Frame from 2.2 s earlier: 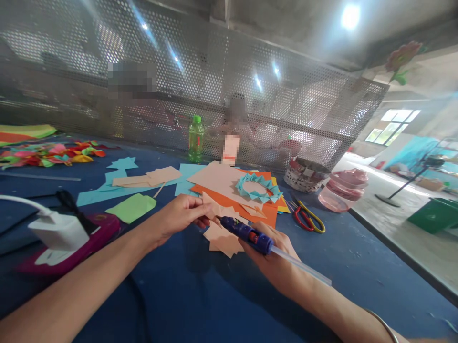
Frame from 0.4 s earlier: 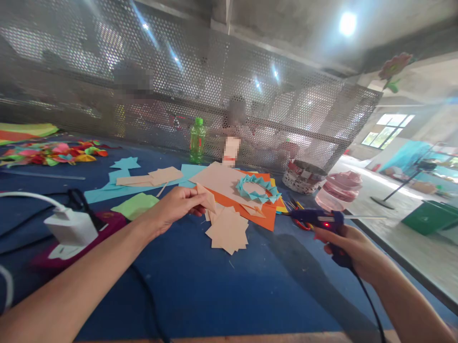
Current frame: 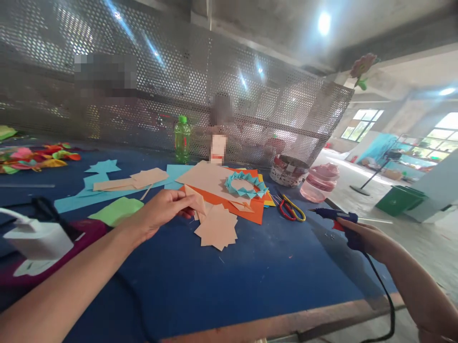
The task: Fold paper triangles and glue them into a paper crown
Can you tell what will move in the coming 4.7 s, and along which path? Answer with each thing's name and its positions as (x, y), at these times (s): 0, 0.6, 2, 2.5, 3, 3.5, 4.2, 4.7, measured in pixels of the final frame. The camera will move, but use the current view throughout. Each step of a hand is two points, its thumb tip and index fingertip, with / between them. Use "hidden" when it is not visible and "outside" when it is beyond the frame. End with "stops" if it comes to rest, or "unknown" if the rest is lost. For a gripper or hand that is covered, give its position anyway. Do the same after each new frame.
dark blue hot glue gun: (343, 222) (335, 227) stops
blue folded paper crown ring: (246, 185) (246, 185) (211, 222) (225, 214) (220, 221) (227, 220) stops
folded peach paper triangle: (195, 200) (195, 200) (205, 201) (224, 227) (220, 233) (222, 235) stops
left hand: (202, 199)/(200, 208) (203, 198)/(200, 209) (206, 200)/(208, 212) (222, 229)/(229, 231) (221, 228)/(226, 236) (222, 234)/(227, 243) (224, 236)/(228, 246) (225, 238)/(220, 256)
right hand: (338, 216)/(338, 228) (332, 215)/(345, 229) (229, 251)/(224, 253) (232, 248)/(231, 253) (224, 254)/(226, 247) (232, 252)/(232, 259) (230, 250)/(228, 256) (222, 256)/(230, 252)

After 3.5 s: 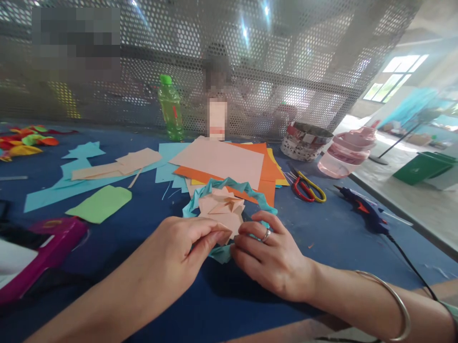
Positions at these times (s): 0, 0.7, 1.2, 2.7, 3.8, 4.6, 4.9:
folded peach paper triangle: (223, 232) (226, 234) (227, 234) (222, 241) stops
left hand: (223, 231)/(231, 239) (226, 233)/(232, 241) (227, 236)/(222, 255) (222, 257)/(233, 247) (224, 245)/(231, 249) (226, 250)/(232, 250) (223, 250)/(233, 242)
right hand: (237, 250)/(238, 257) (235, 248)/(233, 253) (226, 255)/(235, 248) (228, 249)/(239, 252) stops

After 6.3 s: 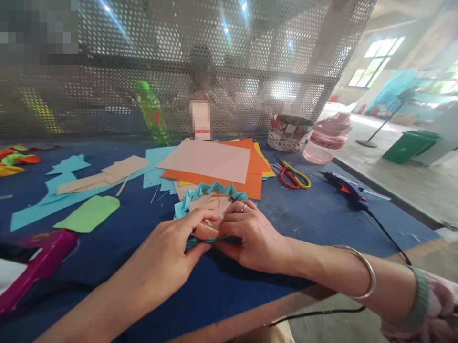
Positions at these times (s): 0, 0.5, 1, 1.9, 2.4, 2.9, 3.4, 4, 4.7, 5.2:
blue folded paper crown ring: (212, 212) (210, 212) (210, 215) (205, 215) (209, 212) (209, 213) (207, 214) (214, 211) (205, 198) (201, 173)
folded peach paper triangle: (206, 231) (205, 227) (204, 226) (206, 230) (206, 228) (208, 224) (206, 223) (209, 219) (191, 207) (194, 179)
left hand: (208, 239)/(220, 215) (210, 235)/(219, 207) (195, 218)/(196, 184) (190, 255)/(199, 232) (205, 241)/(202, 246) (202, 242)/(206, 238) (197, 246)/(202, 226) (184, 201)/(174, 206) (180, 190)/(171, 189) (165, 174)/(170, 171)
right hand: (218, 243)/(217, 244) (216, 245)/(215, 237) (212, 254)/(218, 235) (209, 242)/(214, 241) (208, 242)/(223, 247) (216, 250)/(219, 238) (225, 248)/(222, 229) (238, 189)/(243, 186) (235, 183)/(229, 178) (222, 163)/(221, 164)

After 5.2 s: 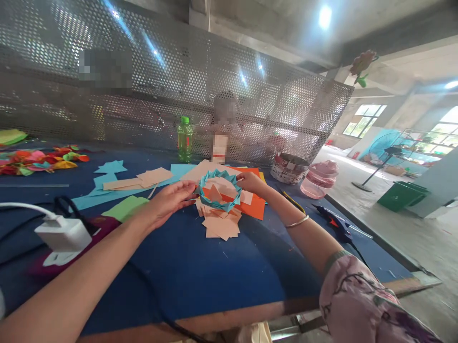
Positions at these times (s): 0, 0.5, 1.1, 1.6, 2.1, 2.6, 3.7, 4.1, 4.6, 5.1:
blue folded paper crown ring: (219, 190) (237, 183) (235, 183) (237, 184) (240, 187) (243, 186) (243, 185) (242, 184) (245, 188) (250, 186)
folded peach paper triangle: (213, 193) (227, 178) (229, 178) (230, 180) (231, 187) (233, 188) (233, 188) (235, 185) stops
folded peach paper triangle: (220, 213) (220, 213) (220, 213) (220, 213) (220, 213) (220, 213) (220, 213) (220, 213) (220, 213) (233, 204)
left hand: (198, 185)/(199, 184) (209, 197)/(207, 188) (211, 207)/(214, 208) (211, 200)/(213, 201) (227, 192)/(229, 189) (229, 188)/(231, 193) (232, 195)/(234, 194) (225, 189)/(229, 177) (221, 201)/(218, 199) (224, 198)/(222, 196)
right hand: (235, 184)/(233, 185) (250, 184)/(252, 182) (240, 179)/(239, 178) (231, 194)/(232, 189) (236, 199)/(233, 197) (233, 200)/(233, 198) (230, 199)/(234, 197) (237, 194)/(237, 196) (240, 197)/(242, 198) (233, 213)/(232, 211)

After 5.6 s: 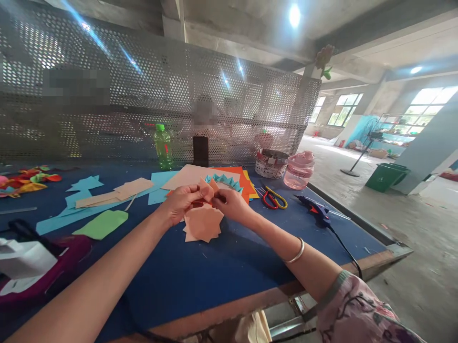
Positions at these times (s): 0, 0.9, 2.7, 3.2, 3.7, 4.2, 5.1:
dark blue hot glue gun: (314, 210) (314, 210) (314, 210) (314, 210) (314, 210) (312, 207) (320, 195)
folded peach paper triangle: (205, 192) hidden (170, 183) (172, 186) (173, 185) (180, 186) (180, 191)
right hand: (214, 199)/(213, 204) (286, 194)/(285, 202) (191, 156)/(196, 155) unknown

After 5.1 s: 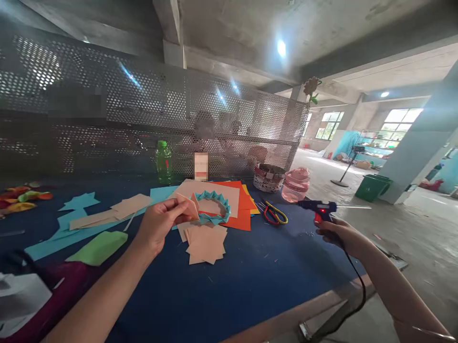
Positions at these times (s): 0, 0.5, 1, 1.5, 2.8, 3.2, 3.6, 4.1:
dark blue hot glue gun: (319, 210) (228, 206) (219, 230) (220, 229) (221, 230) (220, 231) (220, 231) (242, 221)
right hand: (315, 221)/(315, 226) (227, 218)/(232, 223) (218, 240)/(221, 240) (219, 238)/(223, 239) (219, 240)/(226, 242) (219, 241)/(226, 243) (220, 241)/(226, 244) (244, 233)/(247, 229)

